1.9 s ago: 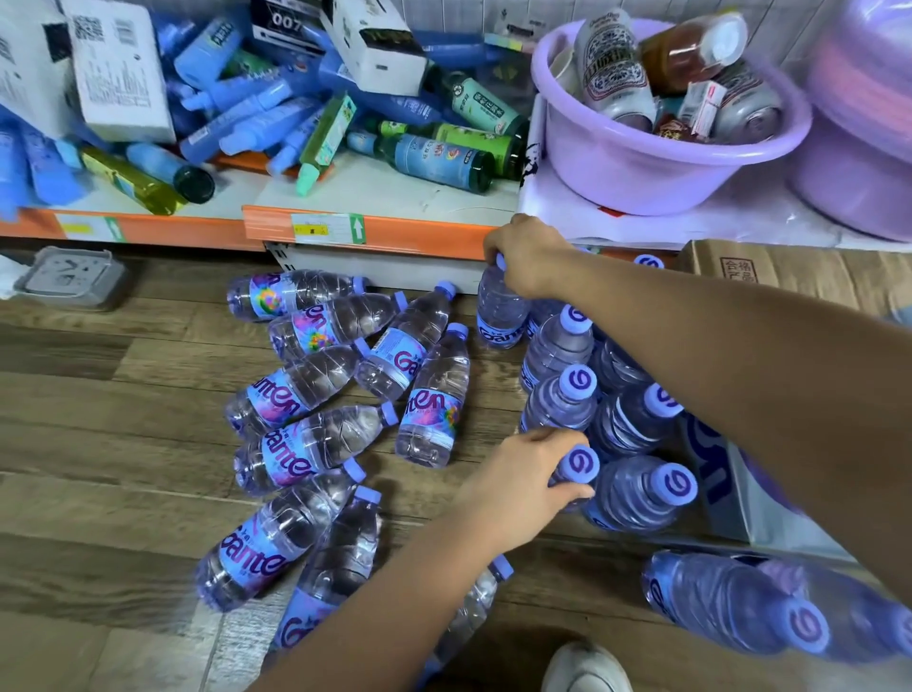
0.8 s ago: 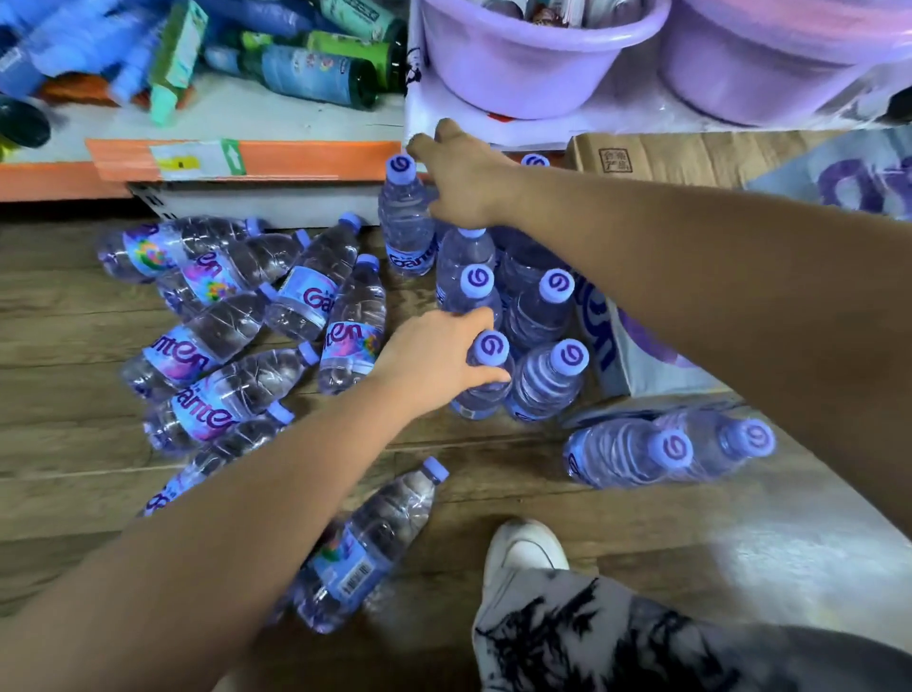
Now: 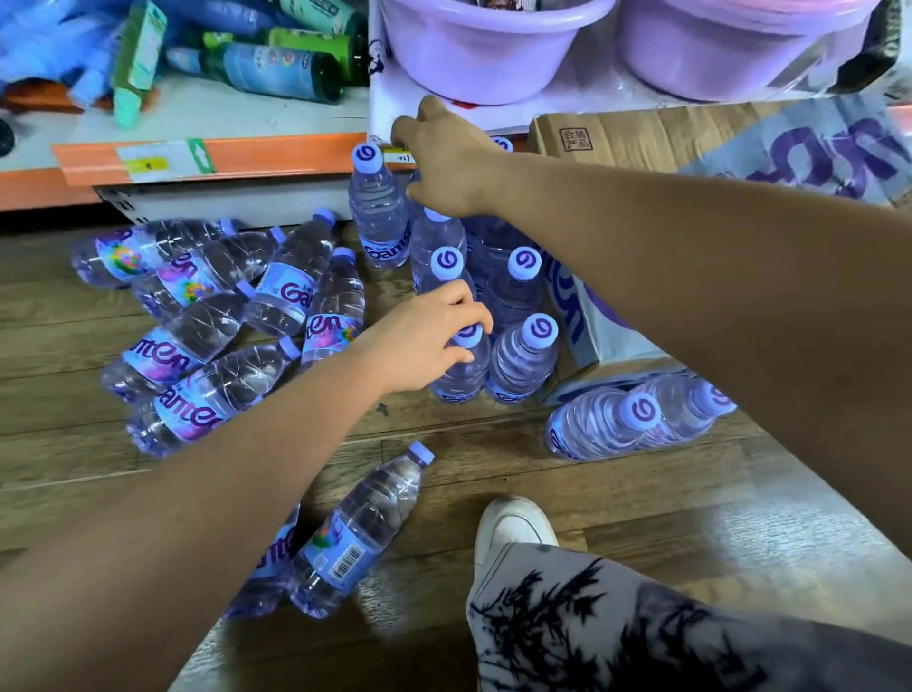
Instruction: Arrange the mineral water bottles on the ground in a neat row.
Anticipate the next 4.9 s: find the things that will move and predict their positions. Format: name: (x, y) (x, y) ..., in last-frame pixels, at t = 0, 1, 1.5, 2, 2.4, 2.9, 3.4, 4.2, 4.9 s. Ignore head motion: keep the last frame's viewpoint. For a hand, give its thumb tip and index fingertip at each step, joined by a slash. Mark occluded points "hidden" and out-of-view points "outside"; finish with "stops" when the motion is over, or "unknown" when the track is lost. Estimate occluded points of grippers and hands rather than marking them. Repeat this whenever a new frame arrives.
clear water bottle with blue cap: (333, 314) (329, 324) (333, 324) (341, 326) (314, 322) (376, 312) (381, 257) (384, 240) (381, 241)
clear water bottle with blue cap: (356, 532) (387, 508) (311, 478) (299, 451) (295, 460) (312, 436) (366, 335) (380, 307) (383, 306)
left hand: (472, 349)/(489, 323) (444, 470)/(424, 431) (377, 411)/(374, 395) (368, 386)/(350, 383) (359, 392)/(332, 388) (369, 399)/(353, 372) (387, 319)/(374, 297) (366, 282)/(392, 272) (379, 278)/(382, 241)
right hand: (423, 176)/(405, 138) (363, 281)/(365, 275) (337, 263)/(337, 255) (312, 283)/(335, 246) (290, 273)/(304, 277) (362, 282)/(345, 278) (362, 229)/(353, 219) (377, 210)/(355, 211) (366, 225)/(349, 209)

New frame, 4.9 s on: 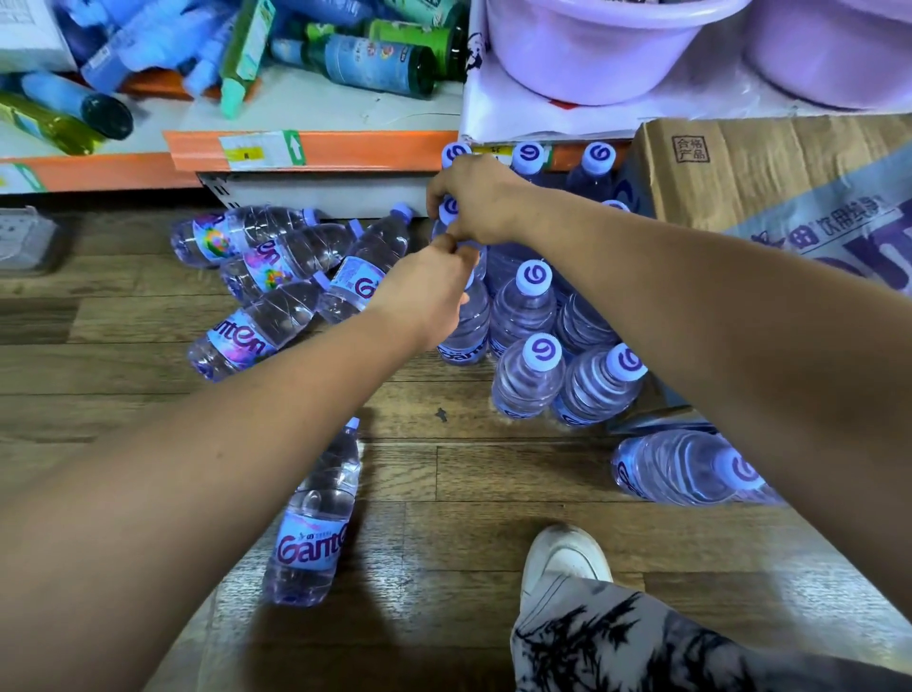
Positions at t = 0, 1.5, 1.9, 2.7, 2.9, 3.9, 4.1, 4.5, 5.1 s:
clear water bottle with blue cap: hidden (247, 476) (252, 483) (298, 450) (336, 423) (386, 355) (384, 342) (387, 334) (394, 290)
clear water bottle with blue cap: (315, 517) (307, 522) (320, 517) (411, 445) (432, 421) (455, 386) (460, 382) stops
clear water bottle with blue cap: (465, 320) (446, 299) stops
left hand: (459, 286)/(465, 248) (328, 411)/(347, 382) (346, 421)/(355, 402) (325, 412)/(313, 377) (350, 396)/(337, 358) (379, 347)/(371, 315) (374, 333)/(369, 305) (382, 322)/(373, 296) (384, 253)/(374, 230)
right hand: (451, 230)/(435, 212) (338, 443)/(348, 420) (343, 451)/(355, 442) (407, 373)/(420, 375) (418, 358)/(439, 362) (444, 364)/(462, 343) (438, 366)/(451, 338) (422, 373)/(456, 346) (474, 215)/(478, 231)

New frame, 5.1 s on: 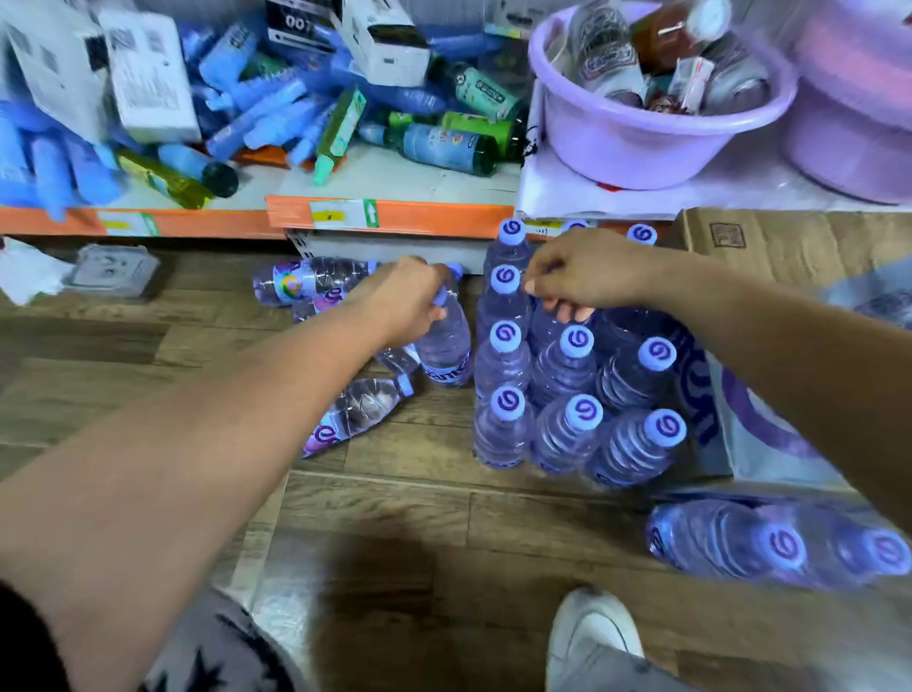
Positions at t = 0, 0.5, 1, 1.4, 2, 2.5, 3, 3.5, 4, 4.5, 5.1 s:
clear water bottle with blue cap: (314, 361) (314, 361) (314, 361) (314, 361) (314, 361) (314, 361) (314, 361) (314, 361) (314, 361) (314, 361) (331, 373)
clear water bottle with blue cap: (352, 411) (352, 411) (352, 411) (352, 411) (338, 445) (343, 483) (360, 532) (360, 532) (360, 532) (360, 532) (348, 531)
clear water bottle with blue cap: (443, 340) (442, 289) (431, 245) (445, 234) (446, 245) (449, 270) (457, 271) (459, 254) (449, 247) stops
clear water bottle with blue cap: (413, 319) (413, 319) (413, 319) (408, 325) (387, 325) (390, 305) (418, 294) (433, 301) (418, 292) stops
left hand: (443, 309)/(435, 288) (428, 239)/(422, 216) (431, 202)/(422, 176) (408, 278)/(407, 282) (411, 310)/(403, 273) (419, 282)/(411, 259) (434, 279)/(422, 257) (449, 295)/(460, 262) (425, 282)/(420, 241) (364, 315)/(353, 302) (384, 339)/(363, 319)
right hand: (527, 283)/(528, 297) (427, 267)/(426, 203) (407, 209)/(420, 165) (427, 185)/(432, 173) (432, 204)/(434, 192) (449, 233)/(443, 224) (452, 233)/(446, 221) (455, 238)/(442, 219) (443, 220)/(440, 182) (371, 408)/(367, 402) (435, 515)/(405, 481)

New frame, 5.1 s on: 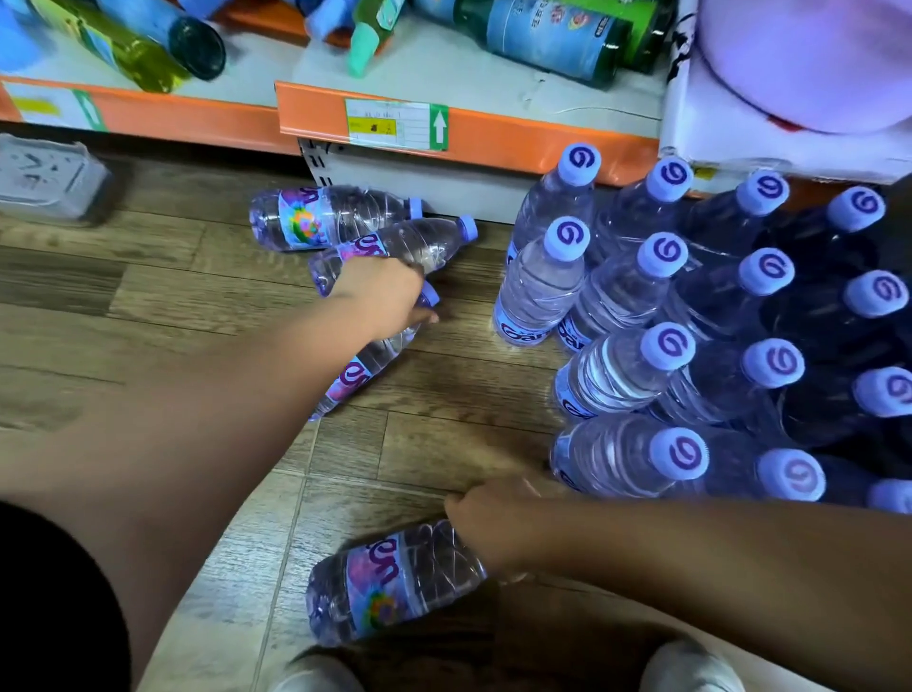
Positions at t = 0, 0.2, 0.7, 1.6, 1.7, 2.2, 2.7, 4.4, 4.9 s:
clear water bottle with blue cap: (331, 217) (331, 217) (331, 217) (331, 217) (331, 217) (331, 217) (331, 217) (363, 208) (347, 244)
clear water bottle with blue cap: (392, 251) (392, 251) (392, 251) (392, 251) (392, 251) (392, 251) (392, 251) (382, 260) (373, 282)
clear water bottle with blue cap: (368, 357) (384, 353) (326, 376) (457, 403) (470, 407) (513, 450) (554, 465) (533, 451) (533, 451)
clear water bottle with blue cap: (399, 578) (395, 575) (454, 487) (557, 387) (554, 384) (559, 377) (564, 346) (536, 357) (536, 357)
left hand: (436, 312)/(404, 280) (428, 317)/(424, 271) (404, 334)/(405, 301) (449, 390)/(456, 359) (464, 391)/(473, 364) (525, 448)/(526, 407) (572, 470)/(579, 426) (345, 215)/(348, 208) (395, 243)/(389, 217)
right hand: (508, 555)/(462, 501) (496, 543)/(460, 507) (422, 441)/(408, 416) (539, 363)/(536, 342) (531, 352)/(509, 308) (547, 342)/(528, 306) (568, 327)/(536, 314) (445, 237)/(447, 237) unknown

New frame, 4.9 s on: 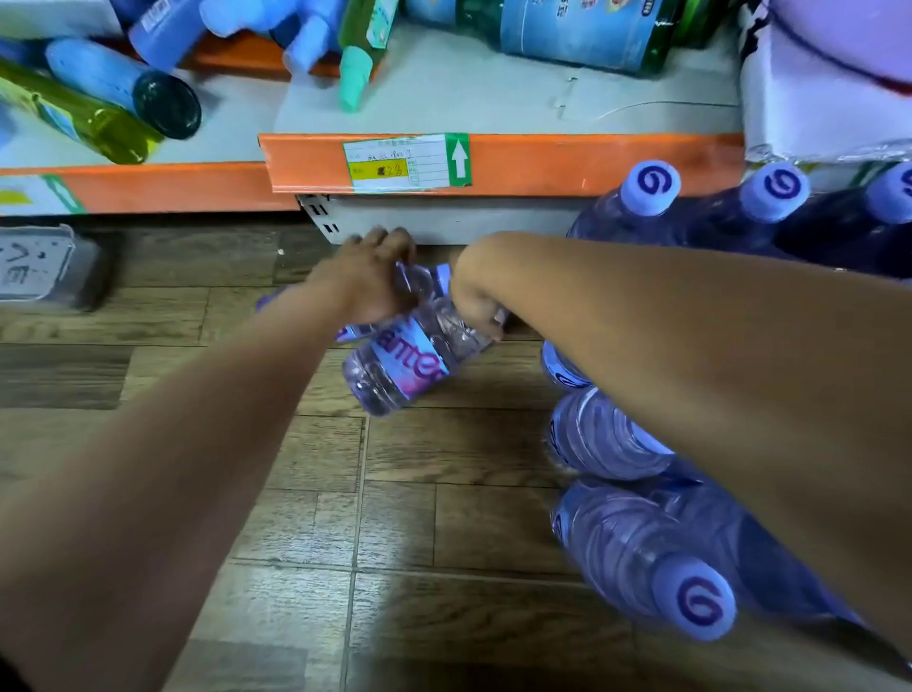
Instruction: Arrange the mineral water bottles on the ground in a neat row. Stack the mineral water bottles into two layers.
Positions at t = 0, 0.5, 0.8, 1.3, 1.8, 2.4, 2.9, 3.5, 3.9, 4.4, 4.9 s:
clear water bottle with blue cap: (363, 300) (318, 358) (307, 363) (420, 359) (511, 368) (531, 366) (537, 372) (569, 377) stops
clear water bottle with blue cap: (402, 351) (396, 382) (385, 390) (531, 295) (540, 268) (544, 253) (540, 239) stops
clear water bottle with blue cap: (908, 583) (908, 583) (908, 583) (908, 583) (908, 583) (908, 583) (908, 583) (908, 583) (908, 583) outside outside
left hand: (417, 290)/(406, 260) (391, 305)/(370, 279) (325, 312)/(280, 294) (429, 287)/(414, 239) (524, 292)/(501, 255) (564, 296)/(527, 255) (584, 329)/(530, 230) (712, 248)/(698, 129) outside outside outside

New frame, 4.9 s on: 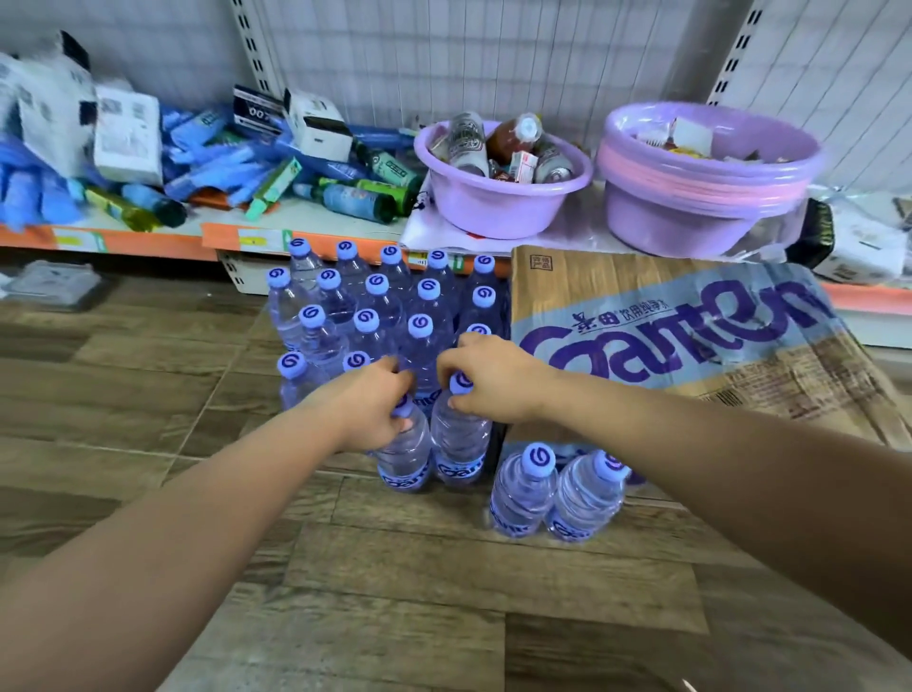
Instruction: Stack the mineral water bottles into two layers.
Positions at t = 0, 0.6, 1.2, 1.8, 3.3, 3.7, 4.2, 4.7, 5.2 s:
clear water bottle with blue cap: (301, 388) (301, 388) (301, 388) (301, 388) (301, 388) (313, 410) (305, 406) (397, 327) (731, 338)
clear water bottle with blue cap: (356, 367) (356, 367) (356, 367) (356, 367) (356, 367) (361, 410) (368, 406) (505, 328) (848, 418)
clear water bottle with blue cap: (403, 447) (425, 416) (745, 426) (704, 484) (653, 503) stops
clear water bottle with blue cap: (460, 432) (538, 379) (883, 469) (789, 502) (724, 511) stops
left hand: (412, 416)/(408, 390) (445, 372)/(433, 342) (827, 355)/(763, 326) (749, 466)/(726, 440) (347, 342)/(342, 316) (310, 385)/(313, 357) (309, 362)/(311, 341) (425, 245)/(420, 215) (841, 239)/(810, 198)
right hand: (450, 395)/(444, 381) (561, 309)/(544, 287) outside (817, 470)/(793, 439) (456, 360)/(456, 340) (340, 397)/(340, 367) (357, 369)/(347, 359) (529, 264)/(506, 251) outside/(911, 331)

